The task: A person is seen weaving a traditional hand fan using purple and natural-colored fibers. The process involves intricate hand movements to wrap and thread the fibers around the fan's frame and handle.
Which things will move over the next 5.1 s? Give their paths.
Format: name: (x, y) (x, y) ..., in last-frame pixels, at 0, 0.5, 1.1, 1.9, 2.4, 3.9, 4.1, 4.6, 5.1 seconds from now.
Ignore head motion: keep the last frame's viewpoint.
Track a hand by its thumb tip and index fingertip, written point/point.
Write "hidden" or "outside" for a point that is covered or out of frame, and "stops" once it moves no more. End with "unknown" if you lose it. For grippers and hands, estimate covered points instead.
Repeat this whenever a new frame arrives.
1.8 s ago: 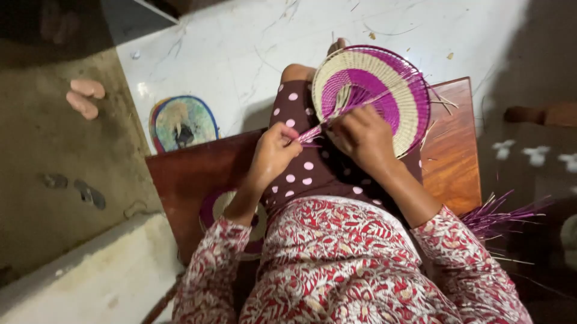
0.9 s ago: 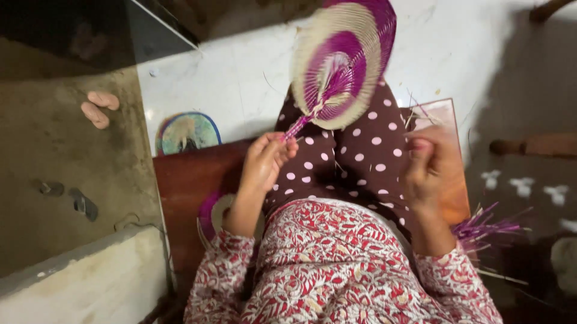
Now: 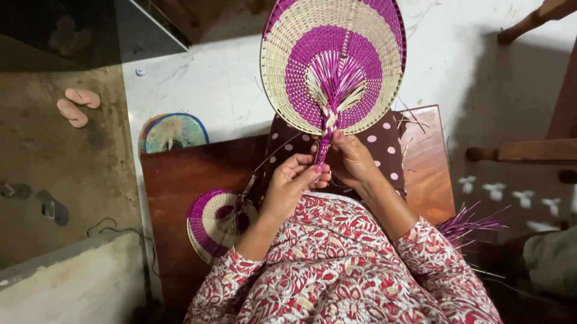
purple and cream woven fan with purple handle: (334, 65) (327, 70) (336, 69) (257, 81) (234, 90) (186, 88) (172, 91) (173, 95) (203, 73)
left hand: (319, 169)/(319, 159) (320, 165)/(318, 161) (296, 156)/(317, 156) (316, 165)/(316, 147) (314, 167)/(315, 146) (319, 160)/(279, 132) (312, 165)/(281, 135) (315, 163)/(292, 134) (305, 161)/(307, 144)
right hand: (335, 130)/(324, 143) (333, 138)/(336, 155) (350, 129)/(342, 138) (350, 151)/(340, 151) (341, 172)/(335, 174) (337, 164)/(334, 169) (337, 164)/(336, 169) (332, 164)/(332, 170) (351, 145)/(342, 162)

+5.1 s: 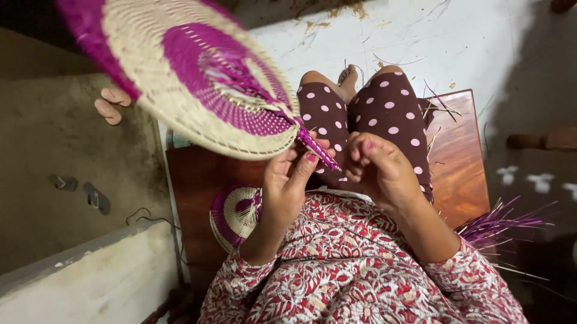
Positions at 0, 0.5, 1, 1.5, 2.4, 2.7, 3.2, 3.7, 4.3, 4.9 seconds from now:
purple and cream woven fan with purple handle: (206, 74) (246, 90) (309, 69) (381, 69) (413, 80) (418, 82) (402, 87) (390, 83) (381, 75) (378, 75)
left hand: (313, 159)/(315, 141) (330, 169)/(331, 149) (333, 167)/(322, 167) (324, 177)/(337, 152) (329, 170)/(335, 154) (332, 168)/(336, 154) (323, 160)/(328, 148) (320, 158)/(323, 146) (321, 156)/(326, 146) (318, 147)/(319, 140)
right hand: (363, 141)/(354, 158) (335, 153)/(326, 150) (326, 157)/(320, 144) (348, 150)/(338, 139) (345, 154)/(345, 154) (346, 153)/(345, 153) (360, 155)/(358, 152) (336, 147)/(340, 144) (325, 163)/(330, 162) (331, 164)/(331, 166)

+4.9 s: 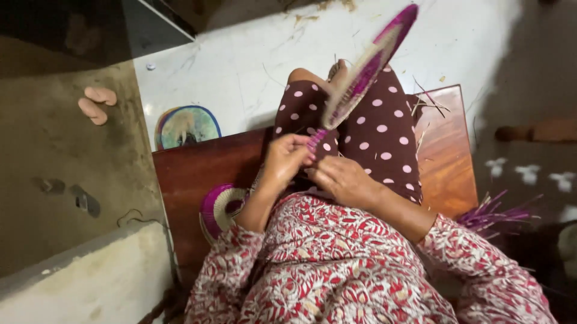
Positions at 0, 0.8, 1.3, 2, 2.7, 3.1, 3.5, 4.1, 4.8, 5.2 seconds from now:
purple and cream woven fan with purple handle: (368, 68) (371, 83) (413, 91) (429, 112) (429, 110) (406, 89) (409, 96) (398, 87) (367, 70) (341, 50)
left hand: (307, 144)/(309, 137) (311, 162)/(318, 151) (317, 175)/(326, 158) (312, 176)/(323, 157) (316, 174)/(324, 156) (313, 167)/(317, 148) (314, 163)/(323, 146) (311, 162)/(318, 148) (296, 151)/(303, 138) (298, 144)/(301, 129)
right hand: (321, 161)/(321, 163) (325, 177)/(328, 161) (333, 164)/(336, 163) (333, 183)/(334, 181) (331, 167)/(335, 166) (325, 158)/(329, 157) (321, 169)/(324, 169) (325, 154)/(328, 152) (335, 152)/(333, 149) (343, 152)/(338, 140)

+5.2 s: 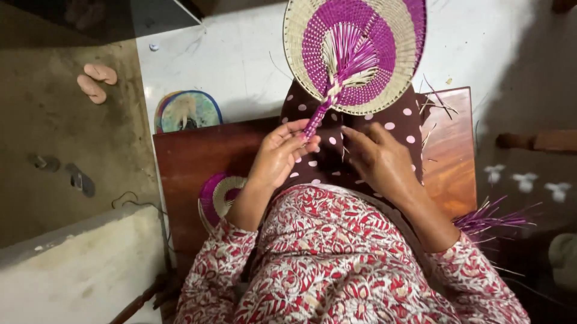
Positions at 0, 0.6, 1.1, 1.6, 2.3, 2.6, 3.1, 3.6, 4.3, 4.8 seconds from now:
purple and cream woven fan with purple handle: (355, 45) (402, 57) (387, 60) (328, 56) (331, 48) (332, 49) (339, 48) (331, 50) (144, 183) (218, 219)
left hand: (305, 138)/(309, 123) (331, 150)/(329, 142) (327, 148)/(335, 152) (337, 163)/(317, 126) (318, 122)/(321, 122) (317, 121)/(321, 120) (317, 119)/(320, 117) (323, 120)/(325, 114) (152, 145)/(145, 129) (191, 234)/(200, 234)
right hand: (350, 148)/(347, 137) (341, 118)/(338, 134) (342, 120)/(335, 123) (336, 129)/(353, 120) (332, 136)/(342, 132) (333, 135)/(341, 133) (333, 133)/(340, 130) (334, 134)/(339, 129) (285, 142)/(280, 130) (358, 123)/(355, 100)

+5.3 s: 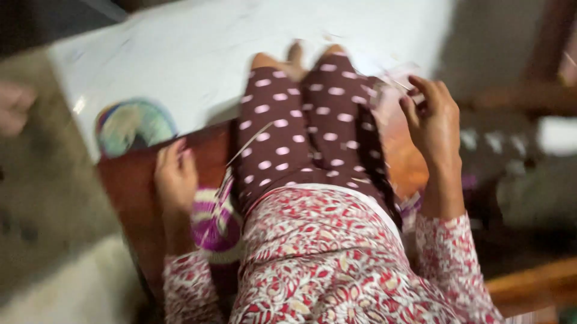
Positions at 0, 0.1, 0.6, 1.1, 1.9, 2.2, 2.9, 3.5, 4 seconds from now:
bundle of purple fibers: (410, 207) (410, 207) (410, 207) (424, 199) (433, 180) (493, 134) (412, 70) (398, 141) (402, 136)
bundle of natural straw-colored fibers: hidden hidden (426, 217) (413, 215) (427, 175) (479, 125) (409, 66) (327, 29) (349, 91)
left hand: (188, 154)/(184, 140) (238, 119)/(242, 106) (310, 116)/(318, 109) (308, 119)/(316, 112) (306, 120)/(314, 114) (309, 120)/(316, 111) (359, 168)/(369, 154) (326, 135)/(337, 124) (345, 142)/(353, 137)
right hand: (403, 98)/(412, 79) (430, 105)/(437, 95) (440, 220)/(446, 230) (379, 232)/(381, 241) (388, 196)/(387, 206) (421, 171)/(420, 180) (374, 148)/(371, 142) (393, 208)/(397, 206) (355, 137)/(348, 115)

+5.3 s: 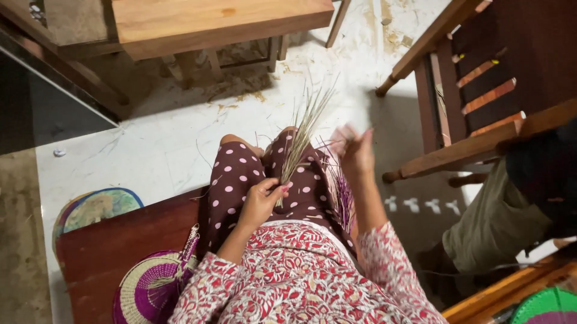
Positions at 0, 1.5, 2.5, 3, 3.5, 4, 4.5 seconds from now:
bundle of natural straw-colored fibers: (298, 148) (293, 146) (237, 147) (236, 143) (273, 135) stops
left hand: (289, 188)/(286, 181) (279, 177)/(282, 174) (268, 169)/(270, 165) (269, 170)/(271, 166) (274, 181)/(274, 181) (269, 180)/(270, 175) (274, 180)/(272, 177)
right hand: (372, 130)/(346, 123) (276, 171)/(277, 177) (286, 159)/(268, 168) (283, 162)/(268, 167) (274, 169)/(271, 170) stops

